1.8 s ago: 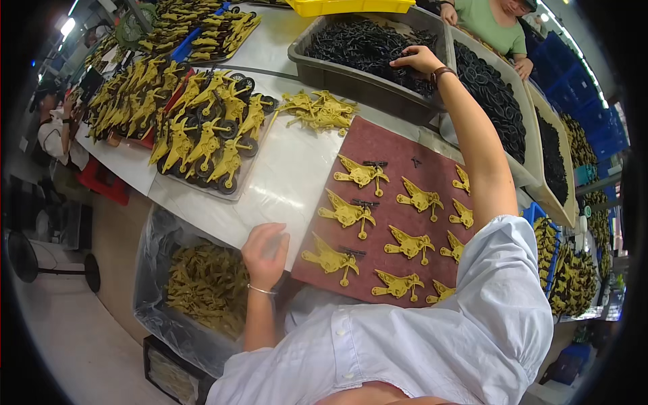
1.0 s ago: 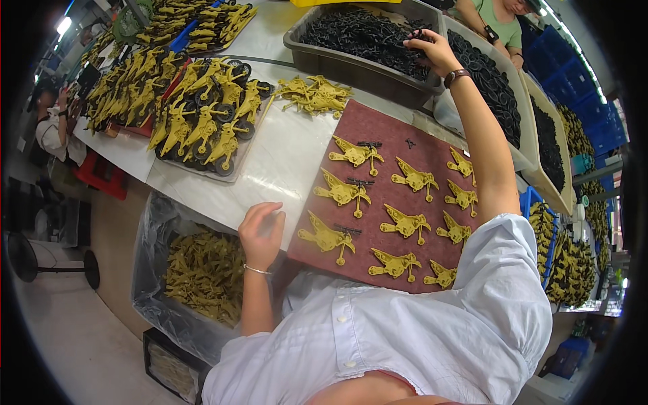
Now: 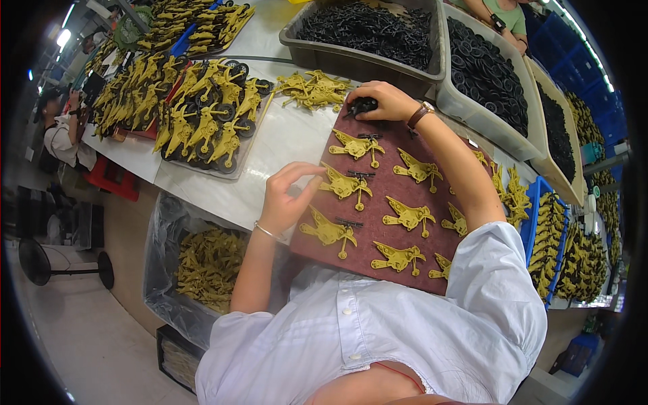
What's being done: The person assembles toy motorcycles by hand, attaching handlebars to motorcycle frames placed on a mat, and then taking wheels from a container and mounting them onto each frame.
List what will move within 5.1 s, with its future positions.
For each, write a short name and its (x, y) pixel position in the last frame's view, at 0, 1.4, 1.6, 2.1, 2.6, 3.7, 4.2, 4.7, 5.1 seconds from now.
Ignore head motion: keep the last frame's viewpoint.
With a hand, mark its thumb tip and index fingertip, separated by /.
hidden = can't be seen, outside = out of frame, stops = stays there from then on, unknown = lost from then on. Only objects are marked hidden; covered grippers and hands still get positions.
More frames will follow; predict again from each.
small bunch of black handlebars: hidden hidden hidden hidden (385, 104) (396, 90) (443, 178) (457, 180) hidden
right hand: (361, 118)/(353, 105) (349, 122)/(347, 105) (356, 122)/(350, 102) (378, 127)/(350, 101) (379, 115)/(362, 97) (399, 95)/(396, 87) (443, 157)/(440, 154) (439, 177)/(435, 164) (428, 186)/(420, 175)

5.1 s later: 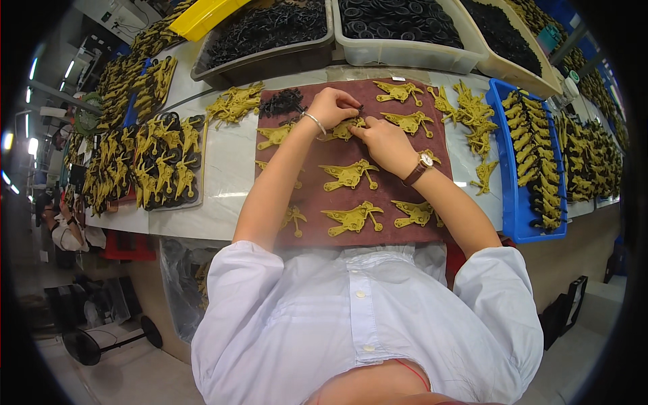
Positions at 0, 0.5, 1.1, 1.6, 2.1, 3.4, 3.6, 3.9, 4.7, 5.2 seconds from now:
small bunch of black handlebars: hidden hidden hidden (380, 138) (394, 157) (391, 151) (390, 150) (391, 162) hidden hidden
black toy handlebar: hidden hidden hidden hidden (380, 141) (362, 156) (363, 159) (362, 159) stops
left hand: (356, 115)/(356, 107) (356, 116)/(358, 109) (345, 130)/(355, 120) (378, 149)/(372, 135) (383, 150)/(381, 142) (349, 182)/(359, 162) (355, 181)/(364, 159) (388, 180)/(384, 165) (352, 224)/(358, 192) (350, 221)/(371, 205)
right hand: (368, 139)/(356, 132) (365, 139)/(356, 133) (366, 140)/(361, 137) (376, 105)/(365, 111) (390, 122)/(377, 135) (367, 151)/(368, 144) (374, 126)/(361, 133) (386, 131)/(363, 135) (375, 198)/(374, 192) (372, 199)/(370, 193)

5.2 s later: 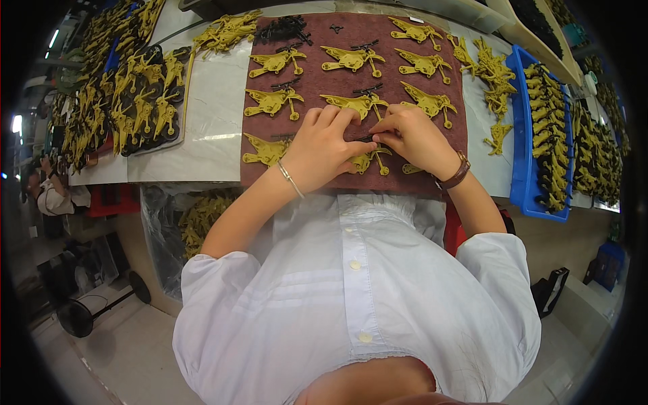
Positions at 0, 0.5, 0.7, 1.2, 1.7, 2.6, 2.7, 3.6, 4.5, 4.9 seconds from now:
small bunch of black handlebars: hidden (442, 130) (454, 134) (476, 160) (478, 157) (482, 151) (477, 141) hidden hidden hidden
black toy handlebar: hidden hidden (443, 122) (438, 130) (441, 142) hidden hidden (441, 145) stops
black toy handlebar: hidden hidden hidden hidden hidden hidden (473, 129) (435, 93) (439, 92) (440, 92)
black toy handlebar: hidden hidden hidden hidden hidden hidden hidden hidden (463, 72) (440, 50)
left hand: (352, 162)/(378, 145) (418, 138)/(420, 119) (435, 127)/(435, 117) (439, 134)/(437, 123) (436, 149)/(438, 140) (460, 144)/(472, 126) (461, 139)/(468, 123) (418, 112)/(432, 91) (460, 87)/(450, 79) (430, 58)/(430, 50)
right hand: (379, 139)/(377, 132) (452, 86)/(411, 83) (462, 86)/(423, 81) (457, 149)/(453, 140) (438, 186)/(436, 169) (507, 138)/(481, 100) (511, 123)/(479, 85) (440, 94)/(440, 92) (495, 56)/(464, 37) (445, 53)/(441, 46)

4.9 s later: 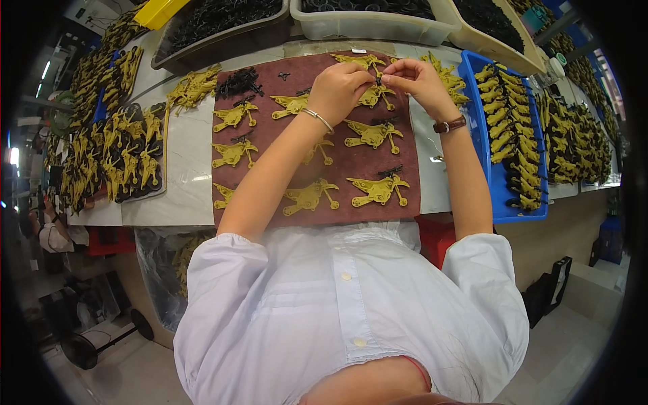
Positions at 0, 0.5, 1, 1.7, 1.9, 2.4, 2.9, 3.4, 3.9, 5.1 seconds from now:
black toy handlebar: hidden hidden hidden hidden hidden hidden (259, 88) (259, 74) (342, 32) (371, 55)
left hand: (370, 88)/(368, 80) (361, 106)/(370, 84) (361, 105)/(375, 88) (361, 105)/(376, 90) (360, 105)/(374, 88) (251, 93)/(258, 84) (253, 93)/(258, 84) (256, 82)/(259, 74) (339, 42)/(336, 33) (366, 59)/(364, 53)
right hand: (384, 79)/(382, 73) (380, 83)/(379, 80) (382, 80)/(381, 78) (381, 83)/(382, 77) (383, 85)/(384, 79) (389, 75)/(388, 70) (393, 96)/(381, 87) (342, 76)/(340, 70) (349, 36)/(346, 33) (355, 88)/(358, 72)

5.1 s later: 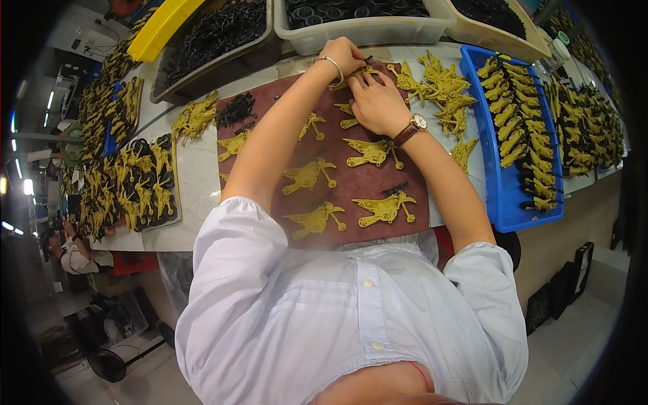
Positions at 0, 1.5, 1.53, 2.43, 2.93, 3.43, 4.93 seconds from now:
handful of black toy wheels: hidden hidden hidden hidden hidden (315, 15) (249, 138)
left hand: (363, 67)/(361, 60) (355, 72)/(367, 63) (354, 73)/(367, 64) (265, 102)/(274, 85) (204, 202)/(203, 190) (208, 222)/(208, 213) (209, 143)/(219, 133)
right hand: (355, 101)/(356, 82) (351, 107)/(357, 86) (351, 107)/(357, 87) (349, 83)/(352, 77) (315, 39)/(305, 8) (318, 30)/(309, 9) (233, 124)/(246, 108)

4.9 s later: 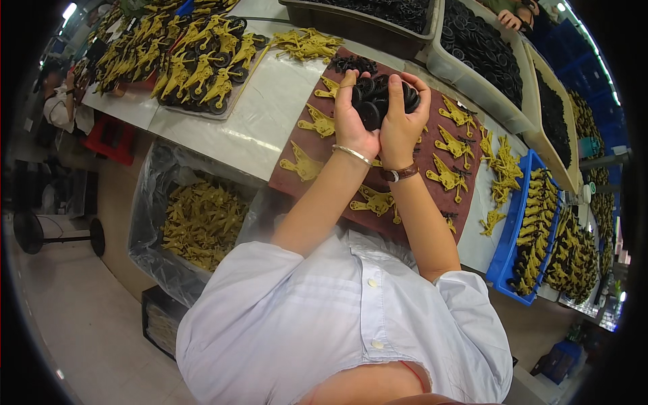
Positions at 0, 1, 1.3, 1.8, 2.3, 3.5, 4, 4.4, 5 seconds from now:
handful of black toy wheels: (385, 98) (398, 103) (406, 110) (404, 119) (384, 135) (364, 90) (367, 90) (372, 92) (375, 93)
handful of black toy wheels: hidden hidden (372, 106) (361, 109) (347, 98) (305, 76) (307, 76) (311, 80) (309, 80)
black toy wheel: hidden hidden hidden hidden (363, 153) (365, 172) stops
left hand: (345, 73)/(354, 73) (368, 80)/(367, 79) (364, 84)/(355, 81) (342, 86)/(350, 86) (332, 81)/(345, 87) (318, 92)/(318, 75) (320, 93)/(321, 77) (320, 95)/(324, 81) (321, 96)/(324, 82)
right hand: (390, 78)/(402, 76) (408, 83)/(420, 88) (397, 88)/(411, 96) (384, 102)/(402, 106) (356, 130)/(373, 126) (352, 103)/(355, 92) (357, 104)/(357, 93) (360, 105)/(362, 91) (362, 104)/(367, 89)

